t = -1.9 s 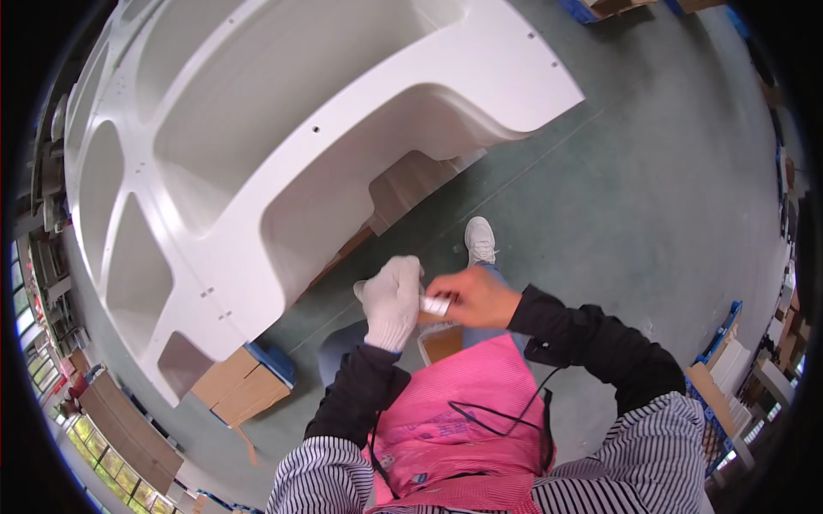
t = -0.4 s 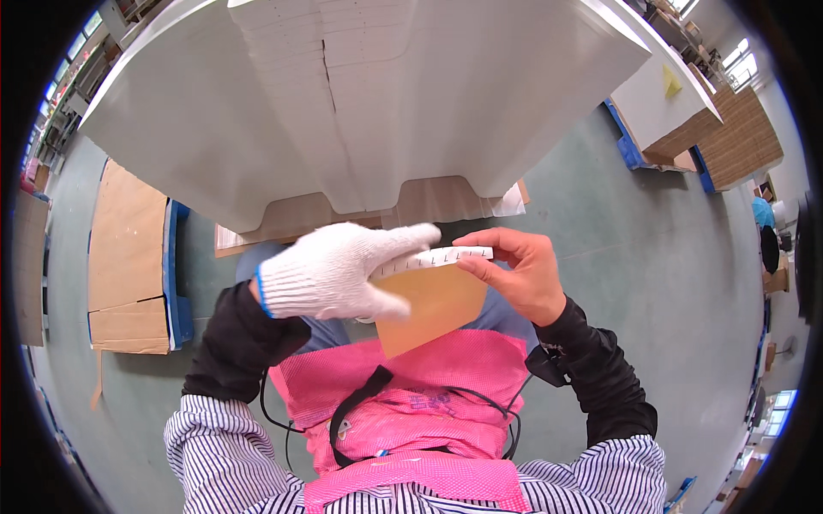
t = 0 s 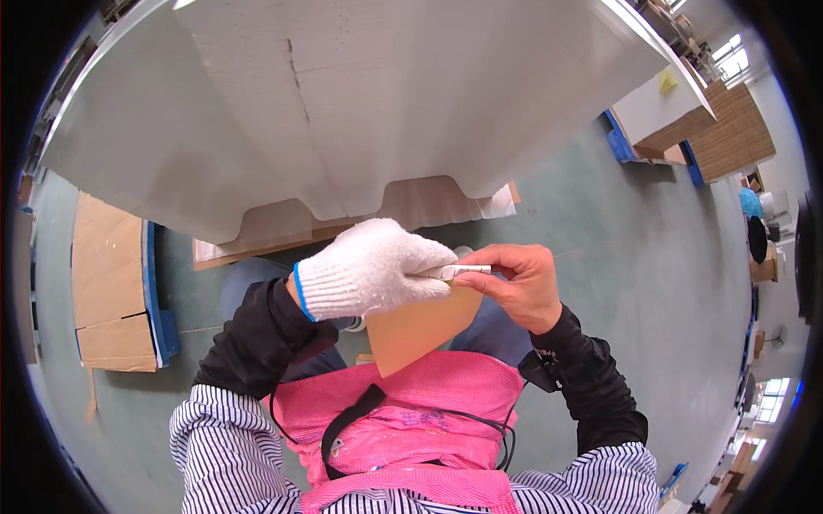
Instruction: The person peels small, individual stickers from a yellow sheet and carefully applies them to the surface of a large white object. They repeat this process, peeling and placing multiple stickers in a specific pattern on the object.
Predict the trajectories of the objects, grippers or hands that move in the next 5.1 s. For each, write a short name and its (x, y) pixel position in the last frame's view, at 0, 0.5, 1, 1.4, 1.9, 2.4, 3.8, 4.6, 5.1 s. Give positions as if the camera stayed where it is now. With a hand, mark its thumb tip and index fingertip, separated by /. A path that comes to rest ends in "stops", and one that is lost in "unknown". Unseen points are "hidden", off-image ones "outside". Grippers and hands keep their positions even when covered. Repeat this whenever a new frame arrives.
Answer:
yellow-backed sticker sheet: (422, 315) (434, 332) (432, 352) (443, 342) (450, 367) (466, 357) (465, 361) (461, 357) (455, 369)
left hand: (443, 290)/(445, 269) (450, 298)/(439, 296) (440, 316)/(441, 310) (430, 322)/(430, 316) (447, 352)/(449, 341) (451, 334)/(452, 330) (452, 328)/(447, 326) (435, 324)/(432, 330) (449, 341)/(441, 339)
right hand: (461, 279)/(457, 263) (467, 289)/(461, 276) (461, 306)/(457, 300) (466, 309)/(467, 295) (472, 339)/(465, 328) (475, 327)/(480, 314) (470, 326)/(471, 314) (473, 337)/(473, 327) (468, 345)/(469, 335)

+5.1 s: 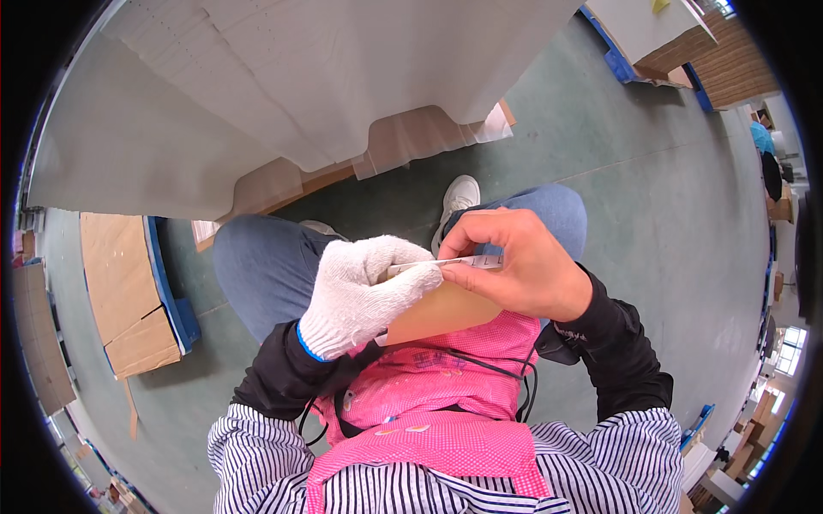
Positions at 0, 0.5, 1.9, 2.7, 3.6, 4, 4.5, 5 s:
yellow-backed sticker sheet: (440, 301) (440, 298) (422, 255) (434, 264) (436, 269) (444, 280) (446, 290) (447, 287)
left hand: (430, 268)/(423, 268) (413, 276)/(412, 274) (388, 294)/(386, 278) (412, 302)/(414, 283) (432, 305)/(434, 282) (435, 308)/(444, 276) (429, 289)/(435, 273) (428, 282)/(437, 270)
right hand: (448, 270)/(451, 259) (452, 272)/(453, 265) (491, 262)/(486, 236) (473, 283)/(475, 272) (471, 286)/(476, 281) (474, 285)/(479, 277) (458, 281)/(465, 269) (450, 272)/(462, 263)

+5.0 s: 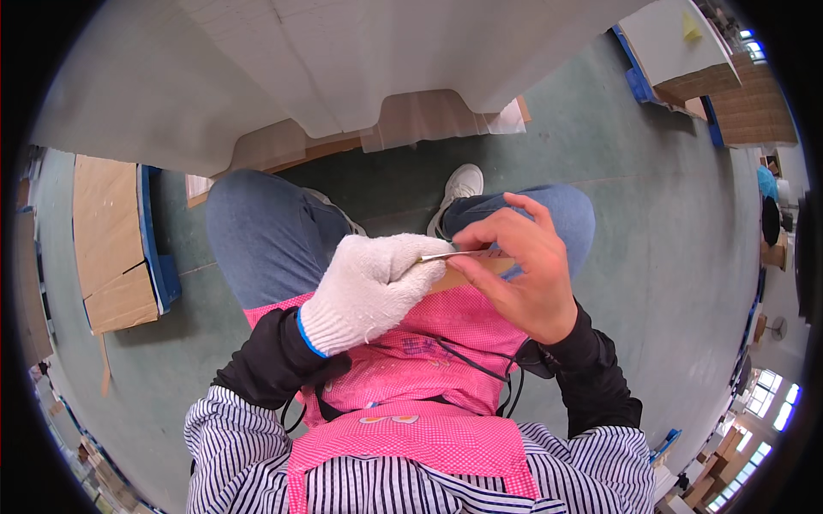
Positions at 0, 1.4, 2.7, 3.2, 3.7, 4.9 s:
yellow-backed sticker sheet: (454, 270) (453, 283) (451, 294) (390, 297) (325, 194) (320, 194)
left hand: (435, 263)/(444, 251) (437, 264)/(451, 255) (448, 259)/(457, 272) (348, 277)/(362, 286) (313, 132)/(320, 137) (276, 178)/(282, 189)
right hand: (459, 255)/(474, 247) (460, 255)/(470, 248) (463, 256)/(464, 249) (427, 269)/(420, 264) (478, 92)/(476, 93) (425, 91)/(428, 91)

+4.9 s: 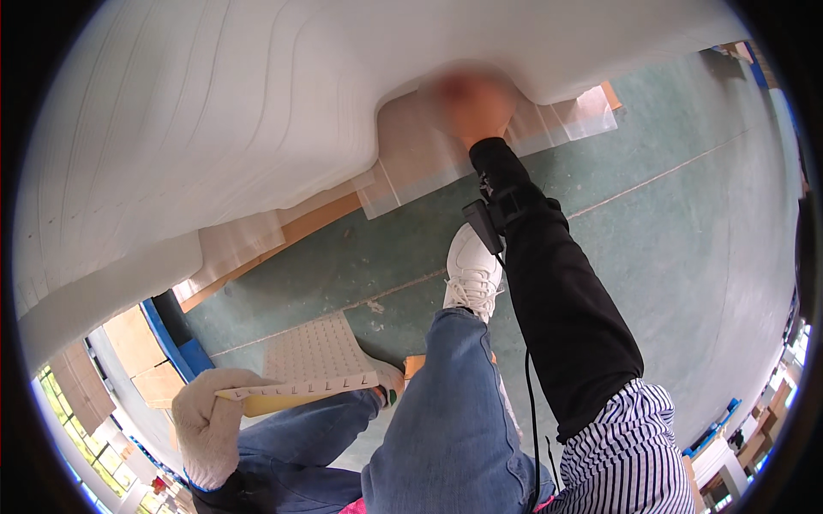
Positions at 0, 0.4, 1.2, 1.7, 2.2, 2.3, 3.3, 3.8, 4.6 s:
yellow-backed sticker sheet: (306, 373) (306, 377) (293, 349) (351, 300) (388, 290) stops
small white sticker: hidden hidden hidden hidden hidden (377, 272) (440, 86) (431, 81) (431, 81)
left hand: (230, 390)/(250, 385) (227, 382)/(244, 383) (226, 355)/(243, 353) (302, 300)/(310, 289) (356, 279)/(360, 268) (360, 281)/(364, 270) (341, 279)/(356, 276) stops
right hand: (439, 85)/(443, 83) (438, 83)/(446, 82) (456, 93)/(464, 92) (440, 98)/(452, 95) (391, 273)/(382, 255) (393, 277)/(384, 262) (440, 88)/(443, 95) (433, 83)/(435, 87) (429, 82)/(429, 84)

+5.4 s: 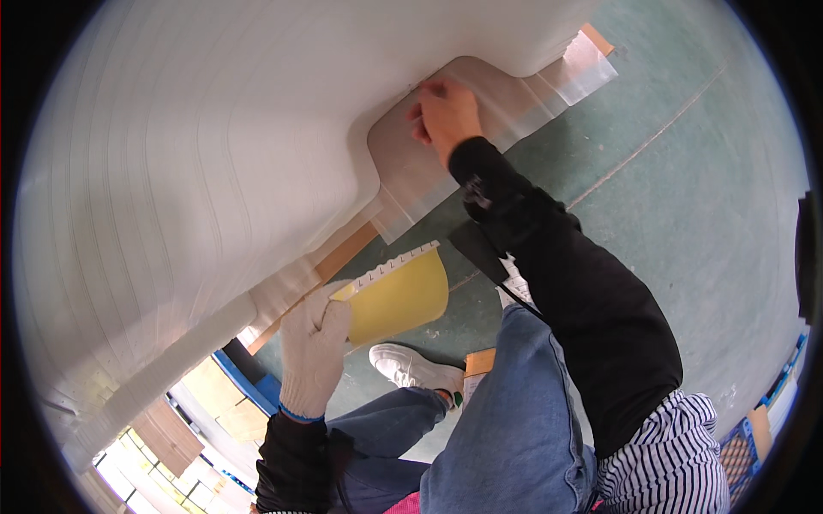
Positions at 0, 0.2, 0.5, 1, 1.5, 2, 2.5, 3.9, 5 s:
yellow-backed sticker sheet: (393, 296) (384, 286) (386, 302) (374, 319) (397, 297) (399, 300) (401, 303) (379, 298) (390, 293)
small white sticker: hidden hidden (359, 280) (385, 162) (407, 81) (407, 80) hidden hidden hidden
small white sticker: hidden hidden hidden hidden hidden hidden hidden (368, 276) (404, 79)
right hand: (422, 93)/(416, 91) (392, 184)/(378, 175) (372, 281)/(364, 271) (360, 270)/(360, 260) (408, 82)/(412, 86) (407, 79)/(410, 84) (408, 78)/(408, 84) (381, 278)/(371, 266) (411, 81)/(408, 84)

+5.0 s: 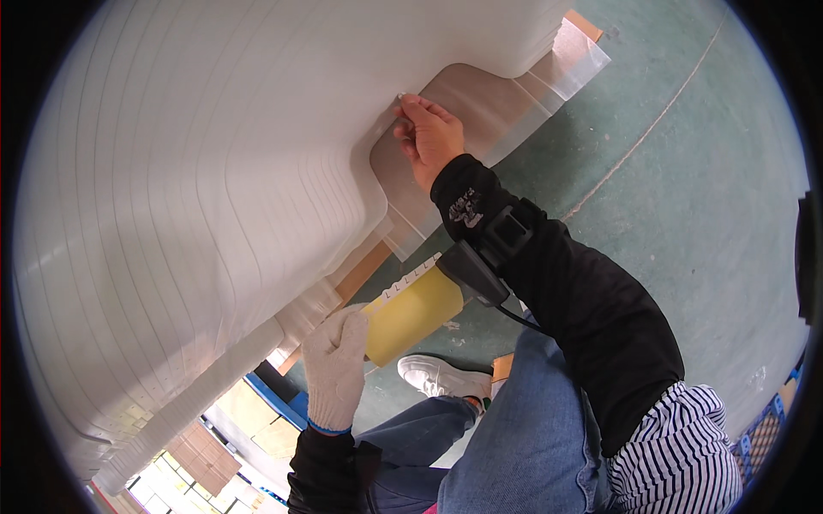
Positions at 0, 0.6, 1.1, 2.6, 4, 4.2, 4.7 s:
right hand: (407, 98)/(404, 101) (404, 94)/(403, 102) (415, 100)/(399, 104) (409, 100)/(408, 100) (414, 89)/(399, 97) (429, 93)/(415, 101) (410, 95)/(410, 93)

